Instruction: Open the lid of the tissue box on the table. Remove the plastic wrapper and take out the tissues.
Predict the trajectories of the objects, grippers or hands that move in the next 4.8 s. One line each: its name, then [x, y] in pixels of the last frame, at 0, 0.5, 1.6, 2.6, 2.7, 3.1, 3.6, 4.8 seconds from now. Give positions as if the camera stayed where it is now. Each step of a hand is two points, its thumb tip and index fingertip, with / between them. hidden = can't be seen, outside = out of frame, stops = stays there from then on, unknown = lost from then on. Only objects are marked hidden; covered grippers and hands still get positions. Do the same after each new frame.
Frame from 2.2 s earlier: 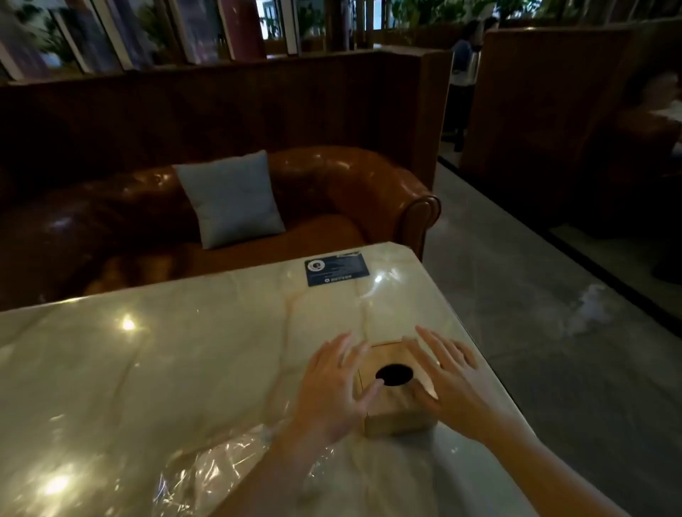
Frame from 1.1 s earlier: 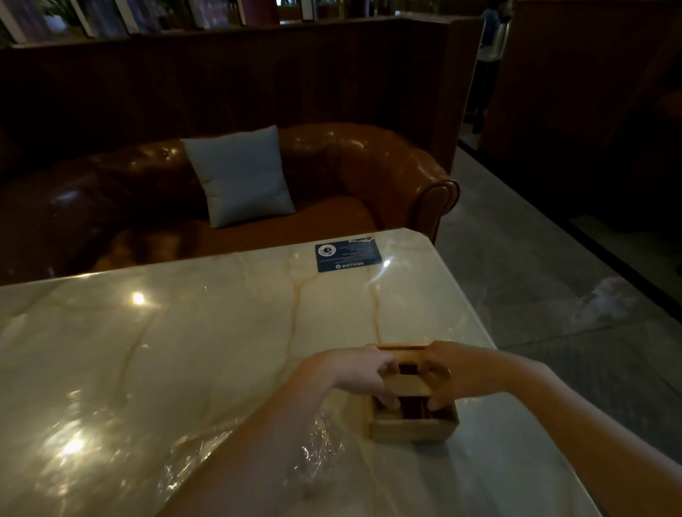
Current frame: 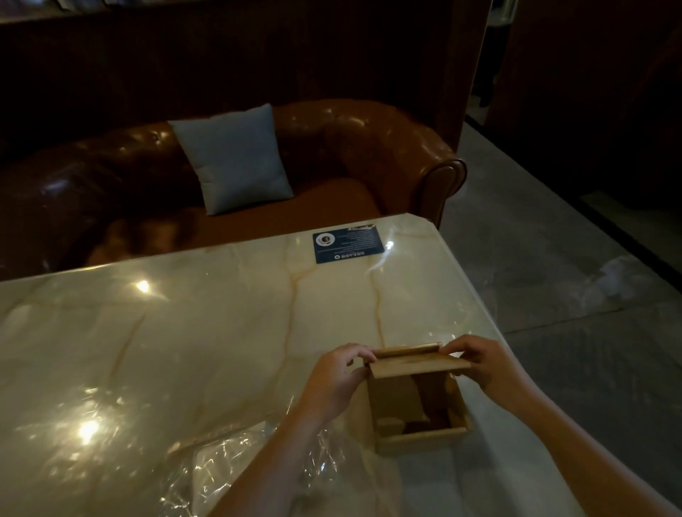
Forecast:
wooden tissue box with hinged lid: [418, 405] [416, 396] [397, 405] stops
stack of white tissues: [226, 464] [226, 464] [226, 464] [234, 485] [233, 488] [223, 488] outside [237, 509]
clear plastic wrapper: [237, 463] [237, 463] [237, 463] [229, 489] [228, 492] [212, 466] outside [219, 460]
left hand: [375, 368]/[379, 362] [372, 357]/[373, 354] [267, 403]/[257, 376] [228, 494]/[216, 444] [228, 493]/[213, 436] [216, 503]/[225, 464] outside outside/[238, 484]
right hand: [450, 365]/[440, 358] [436, 343]/[435, 346] [321, 403]/[323, 366] [257, 490]/[256, 418] [256, 489]/[259, 421] [271, 492]/[261, 476] [272, 428]/[280, 396] [257, 373]/[265, 376]

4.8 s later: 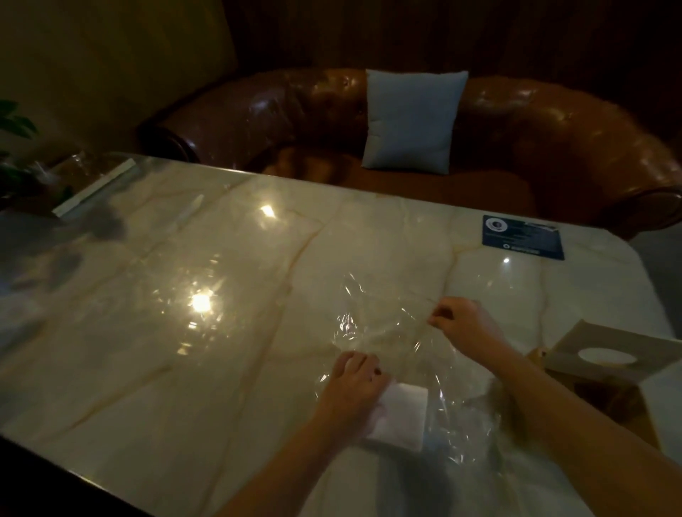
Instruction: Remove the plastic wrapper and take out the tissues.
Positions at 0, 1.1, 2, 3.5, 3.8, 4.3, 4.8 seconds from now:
stack of white tissues: [394, 414] [368, 408] [366, 409] [390, 392] [390, 333] [388, 336] [380, 351]
clear plastic wrapper: [396, 368] [394, 338] [397, 369] [394, 355] [400, 319] [397, 340] [391, 369]
left hand: [386, 435]/[389, 395] [360, 340]/[360, 325] [324, 369]/[317, 380] [333, 393]/[331, 396] [327, 319]/[330, 329] [320, 363]/[318, 361] [319, 420]/[324, 420]
right hand: [427, 317]/[431, 322] [436, 293]/[442, 296] [457, 372]/[466, 348] [463, 391]/[473, 408] [469, 331]/[473, 342] [472, 378]/[481, 382] [455, 422]/[453, 426]

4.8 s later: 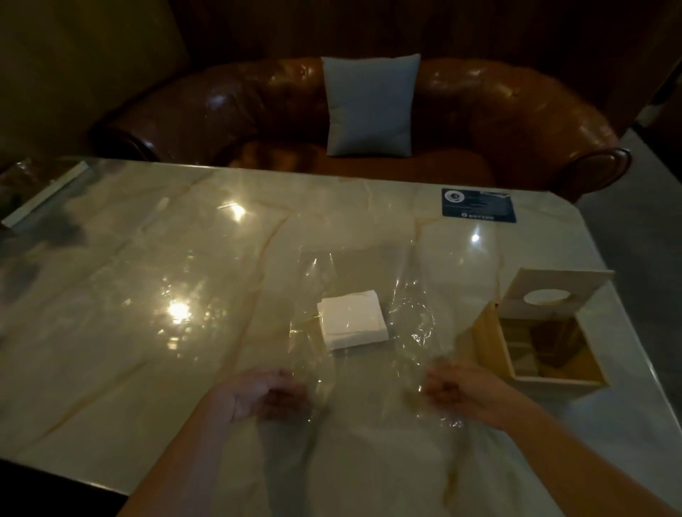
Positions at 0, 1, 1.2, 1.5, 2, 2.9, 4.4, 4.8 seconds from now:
stack of white tissues: [353, 320] [353, 289] [352, 291] [351, 298] [352, 301] [362, 301] [344, 297] [344, 297]
clear plastic wrapper: [362, 333] [360, 296] [359, 312] [363, 336] [362, 348] [348, 307] [303, 314] [301, 312]
left hand: [300, 389]/[305, 388] [298, 293]/[302, 296] [298, 323]/[302, 327] [295, 357]/[295, 359] [293, 361]/[292, 364] [370, 307]/[354, 278] [333, 308]/[328, 284] [336, 309]/[328, 284]
right hand: [425, 374]/[423, 377] [419, 289]/[419, 293] [421, 320]/[423, 324] [415, 372]/[417, 379] [408, 394]/[411, 397] [401, 288]/[405, 270] [363, 296]/[372, 291] [345, 295]/[359, 294]

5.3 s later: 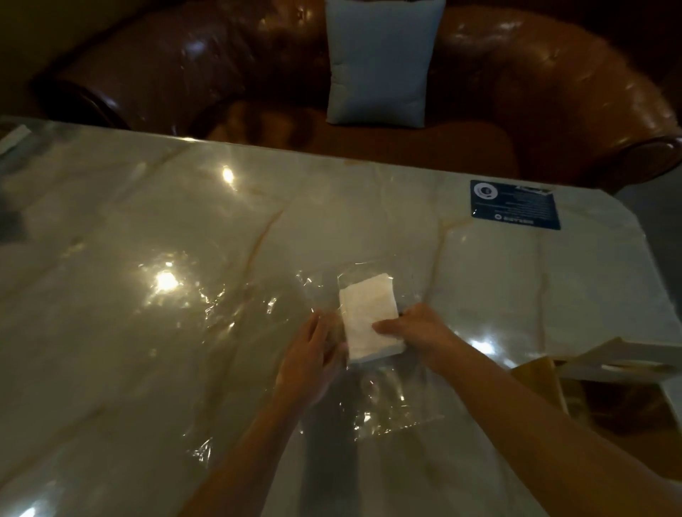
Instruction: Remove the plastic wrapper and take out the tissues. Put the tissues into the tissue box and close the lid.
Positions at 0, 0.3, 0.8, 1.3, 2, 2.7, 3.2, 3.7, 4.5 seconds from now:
stack of white tissues: [370, 318] [424, 308] [472, 366] [507, 424] [595, 427] [659, 428] [624, 434] [623, 428] [594, 427]
clear plastic wrapper: [298, 346] [289, 343] [262, 344] stops
left hand: [343, 343]/[331, 310] [343, 351]/[336, 320] [409, 297]/[429, 328] [486, 399]/[471, 394] [564, 414]/[552, 403] [622, 407]/[614, 407] [592, 409]/[566, 425] [591, 404]/[575, 418] [564, 405]/[550, 382]
right hand: [371, 328]/[378, 324] [426, 318]/[432, 320] [489, 375]/[486, 367] [519, 428]/[508, 408] [631, 457]/[592, 414] outside [646, 433]/[661, 453] [644, 431]/[654, 446] [625, 436]/[630, 436]

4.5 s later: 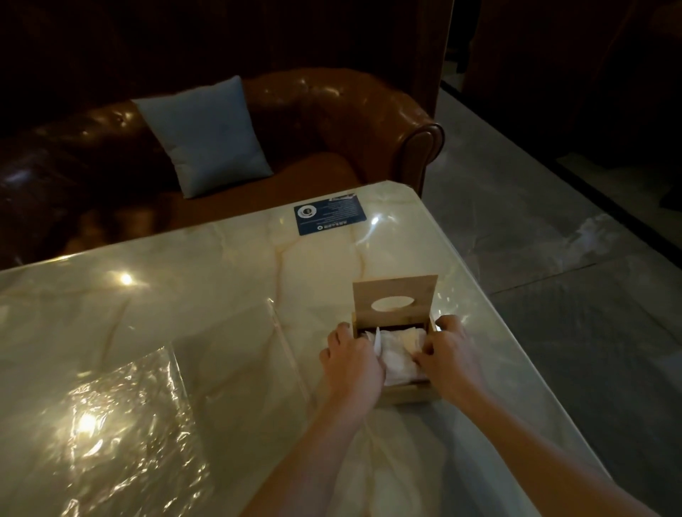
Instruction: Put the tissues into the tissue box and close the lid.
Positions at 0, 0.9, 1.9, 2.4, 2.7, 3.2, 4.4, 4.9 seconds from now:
stack of white tissues: [396, 355] [395, 358] [385, 350] stops
left hand: [373, 350]/[366, 337] [373, 356]/[359, 327] [391, 373]/[380, 366] [378, 363]/[365, 361] [379, 362]/[364, 358] [373, 329]/[369, 337] [343, 316]/[367, 312] [387, 331]/[381, 311]
right hand: [420, 351]/[426, 349] [420, 355]/[424, 335] [418, 366]/[411, 365] [416, 363]/[409, 360] [427, 368]/[429, 366] [424, 341]/[418, 338] [430, 305]/[416, 308] [423, 310]/[415, 295]

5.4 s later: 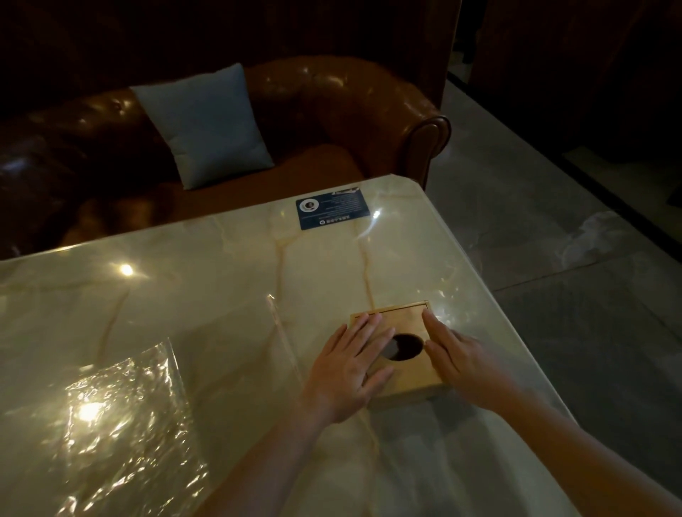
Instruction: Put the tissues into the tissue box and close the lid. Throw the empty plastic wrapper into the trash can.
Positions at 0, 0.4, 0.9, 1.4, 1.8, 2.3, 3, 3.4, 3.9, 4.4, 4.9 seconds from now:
clear plastic wrapper: [134, 432] [134, 432] [134, 432] [134, 432] [144, 452] [169, 404] [186, 396] [194, 381] [204, 366] [211, 365] [213, 387]
left hand: [392, 365]/[392, 323] [388, 352]/[389, 320] [270, 366]/[261, 337] [126, 467]/[109, 440] [157, 475]/[118, 465] [177, 451]/[143, 414] [205, 471]/[155, 433] [170, 463]/[109, 467] [142, 448]/[123, 423] [140, 450]/[130, 414] [107, 412]/[101, 402]
right hand: [426, 342]/[422, 306] [421, 336]/[426, 321] [331, 338]/[335, 296] [207, 414]/[207, 371] [236, 457]/[237, 406] [229, 467]/[224, 441] [241, 360]/[251, 328] [255, 365]/[260, 328] [272, 351]/[266, 340] [290, 354]/[277, 330] [273, 331]/[267, 325]

